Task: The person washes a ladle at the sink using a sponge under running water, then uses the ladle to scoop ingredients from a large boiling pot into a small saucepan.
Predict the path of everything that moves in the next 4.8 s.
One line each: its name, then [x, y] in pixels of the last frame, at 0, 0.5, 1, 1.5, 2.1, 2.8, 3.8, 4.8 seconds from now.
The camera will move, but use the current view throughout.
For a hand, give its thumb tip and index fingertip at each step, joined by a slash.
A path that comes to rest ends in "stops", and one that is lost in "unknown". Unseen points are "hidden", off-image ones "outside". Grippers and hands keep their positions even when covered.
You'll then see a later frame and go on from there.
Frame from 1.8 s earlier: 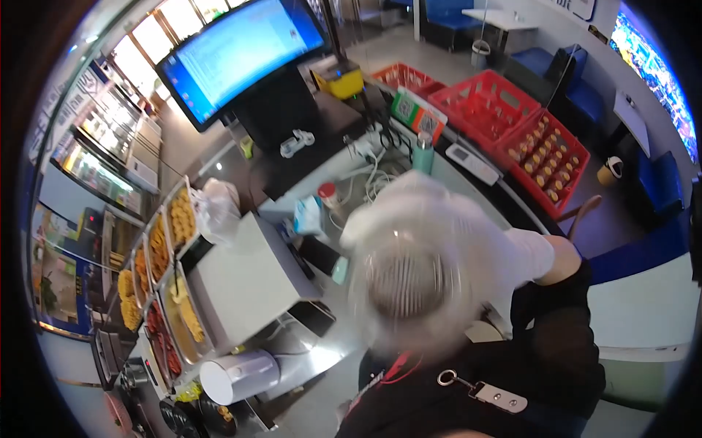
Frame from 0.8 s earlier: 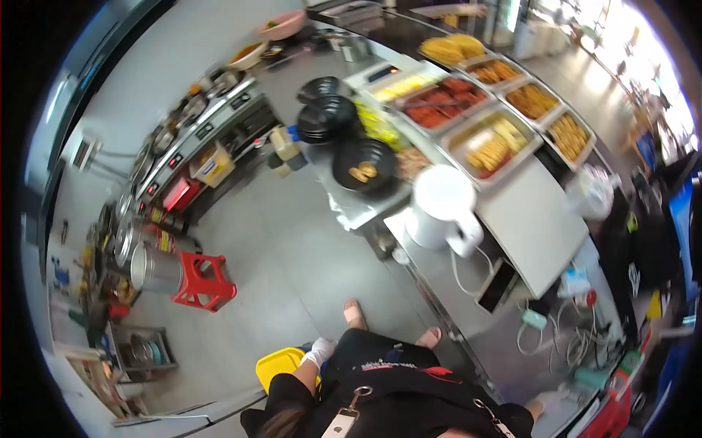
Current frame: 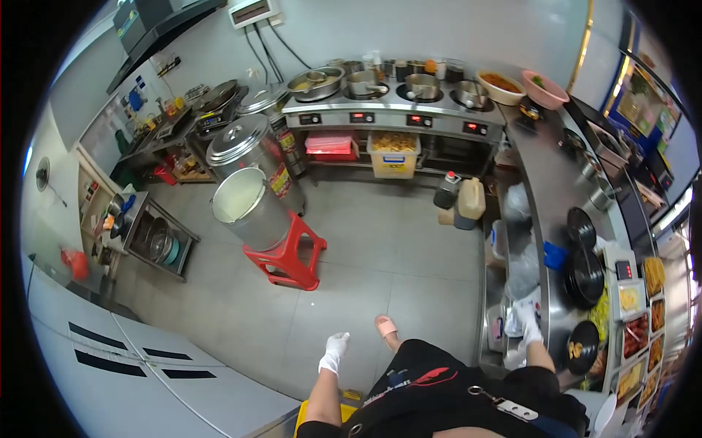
left hand: [347, 332]/[349, 334] [301, 294]/[300, 297] [312, 165]/[315, 168] [338, 115]/[341, 119] [342, 111]/[345, 115] [329, 227]/[333, 232] [220, 309]/[224, 311] [160, 261]/[160, 264]
right hand: [515, 302]/[517, 301] [368, 37]/[371, 32] outside outside outside [324, 111]/[316, 111] [216, 176]/[218, 174] [199, 159]/[204, 159]

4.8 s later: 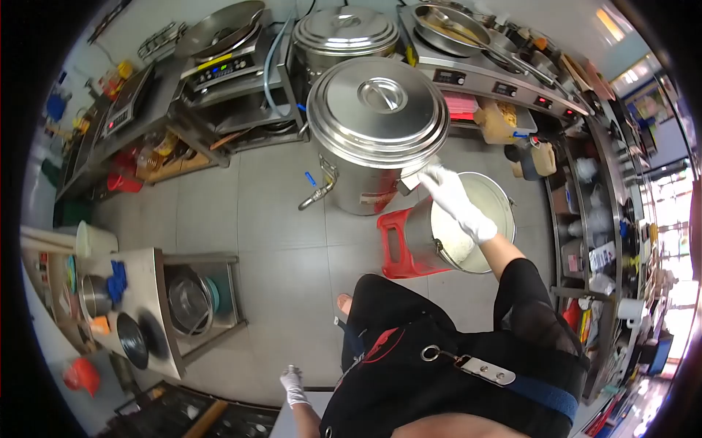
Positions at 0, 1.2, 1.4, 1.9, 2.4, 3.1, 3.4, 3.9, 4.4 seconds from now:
large steel pot lid: [378, 105] [381, 39] [396, 41] [387, 48] [381, 51] [363, 85] [423, 139] [470, 205] [469, 202]
left hand: [290, 362]/[295, 366] [272, 320]/[275, 322] [280, 323]/[284, 325] [281, 326]/[283, 329] [281, 328]/[284, 330] [275, 328]/[278, 331] [269, 324]/[272, 328] [261, 322]/[263, 328] [273, 322]/[275, 328]
right hand: [421, 177]/[421, 172] [396, 7]/[397, 0] [403, 16]/[402, 9] [395, 24]/[394, 18] [390, 27]/[388, 22] [376, 63]/[376, 51] [433, 123]/[430, 105] [477, 192]/[481, 179] [474, 191]/[482, 178]

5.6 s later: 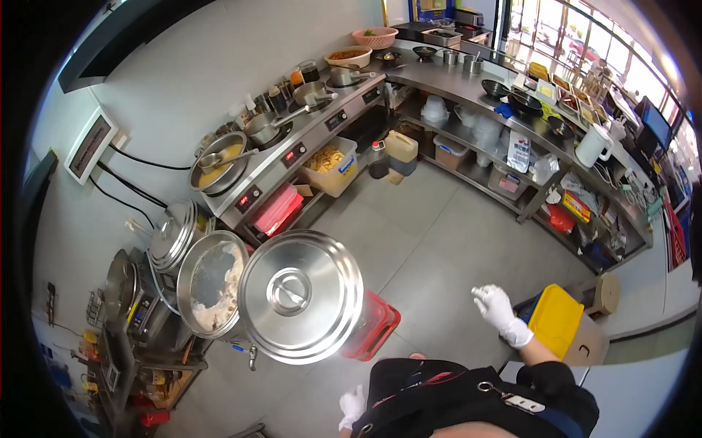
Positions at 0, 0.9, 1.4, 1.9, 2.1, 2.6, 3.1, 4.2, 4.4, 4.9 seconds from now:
small steel saucepan: [263, 128] [263, 128] [264, 126] [273, 100] [263, 130] [289, 264] [300, 259] [267, 193] [273, 210] [286, 256]
long-handled steel ladle: [223, 161] [223, 161] [223, 161] [223, 161] [223, 161] [224, 162] [229, 156] [226, 149] [222, 143] [228, 140]
left hand: [361, 387]/[357, 392] [340, 136]/[343, 136] [292, 106]/[295, 111] [311, 92]/[310, 98] [324, 106]/[318, 118] [375, 198]/[371, 216] [372, 198]/[369, 213] [345, 142]/[342, 155] [358, 156]/[351, 173] [385, 194]/[376, 212]
right hand: [474, 302]/[472, 293] [461, 210]/[464, 211] [436, 146]/[436, 151] [376, 148]/[378, 153] [298, 145]/[295, 154] [237, 153]/[237, 159] [266, 147]/[265, 143] [277, 126]/[270, 121] [275, 121]/[267, 115] [277, 127]/[271, 123]

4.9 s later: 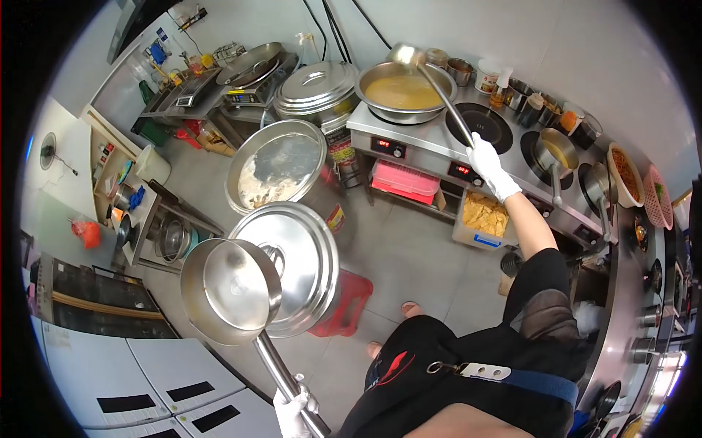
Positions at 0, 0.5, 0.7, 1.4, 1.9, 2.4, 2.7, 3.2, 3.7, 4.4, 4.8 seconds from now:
small steel saucepan: [233, 293] [216, 231] [265, 154] [358, 110] [265, 142] [135, 257] [128, 249] [123, 200] [137, 157] [145, 120] [147, 110]
long-handled steel ladle: [432, 84] [424, 86] [425, 85] [438, 83] [297, 140] [145, 253] [134, 248] [122, 190] [138, 146] [149, 109] [151, 101]
left hand: [306, 393]/[299, 377] [260, 337]/[259, 324] [281, 251]/[282, 246] [366, 164]/[364, 167] [270, 194]/[271, 199] [146, 292]/[149, 292] [136, 273]/[138, 274] [129, 222]/[131, 222] [139, 173]/[141, 173] [145, 129]/[147, 130] [146, 118]/[147, 119]
right hand: [467, 147]/[471, 134] [440, 137]/[445, 139] [438, 126]/[440, 130] [450, 135]/[454, 127] [324, 224]/[322, 220] [143, 303]/[149, 303] [131, 269]/[134, 272] [121, 196]/[123, 200] [139, 141]/[141, 146] [151, 103]/[151, 107] [152, 96]/[151, 100]

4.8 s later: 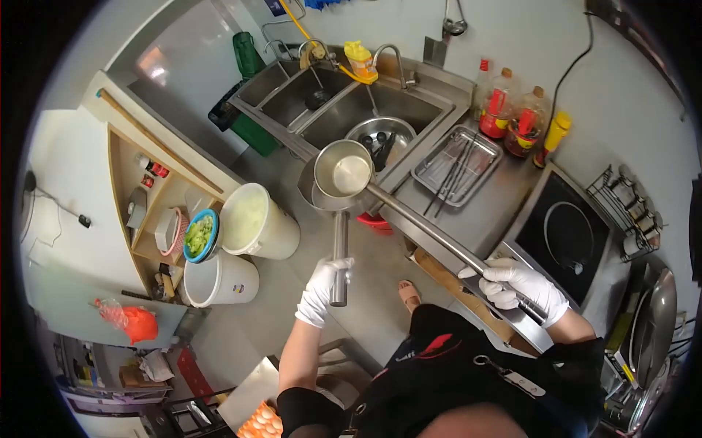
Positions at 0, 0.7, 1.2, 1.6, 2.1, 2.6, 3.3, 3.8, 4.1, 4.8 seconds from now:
small steel saucepan: [333, 200] [381, 138] [425, 148] [438, 154] [433, 147] stops
long-handled steel ladle: [404, 211] [369, 129] [392, 134] [384, 119] [298, 85] [286, 91] stops
left hand: [350, 260]/[350, 259] [335, 162]/[342, 164] [362, 165]/[366, 168] [374, 169]/[375, 175] [355, 153]/[355, 163] [292, 104]/[293, 106] [277, 96]/[279, 99] stops
right hand: [486, 271]/[466, 276] [367, 199]/[365, 204] [351, 208]/[357, 207] [354, 182]/[357, 189] [289, 111]/[291, 120] [264, 99]/[274, 105] [336, 61]/[339, 62] [312, 46]/[313, 42] [302, 54]/[305, 54] [294, 46]/[296, 45]

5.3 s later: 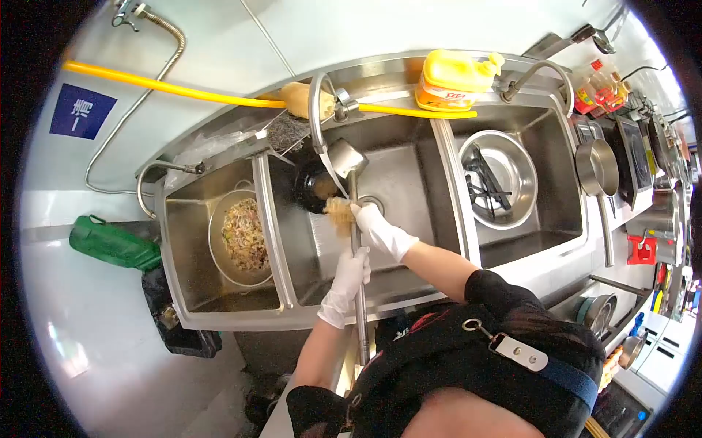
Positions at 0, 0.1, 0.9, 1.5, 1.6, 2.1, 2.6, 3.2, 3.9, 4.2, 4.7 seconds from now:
long-handled steel ladle: [353, 191] [351, 223] [354, 237] [353, 234] [351, 231] [347, 209] [351, 207] [339, 213] [345, 215] [341, 198] [350, 217]
flat tan loofah sponge: [340, 215] [336, 195] [345, 190] [330, 193] [319, 181] [355, 148] [363, 150] [339, 171] [337, 149] [367, 158] [344, 188]
left hand: [364, 249]/[368, 252] [361, 255]/[366, 259] [361, 276]/[365, 281] [365, 284]/[362, 290] [362, 291]/[358, 298] [343, 272]/[357, 281] [341, 262]/[353, 272] [342, 269]/[349, 283] [344, 286]/[344, 297] [346, 259]/[350, 272] [358, 259]/[350, 264]
right hand: [347, 200]/[346, 210] [343, 188]/[338, 198] [350, 201]/[347, 197] [336, 195]/[332, 188] [325, 182]/[324, 180] [360, 150]/[354, 147] [358, 161]/[360, 153] [344, 179]/[339, 172] [347, 144]/[339, 149] [363, 160]/[357, 162] [344, 187]/[349, 184]

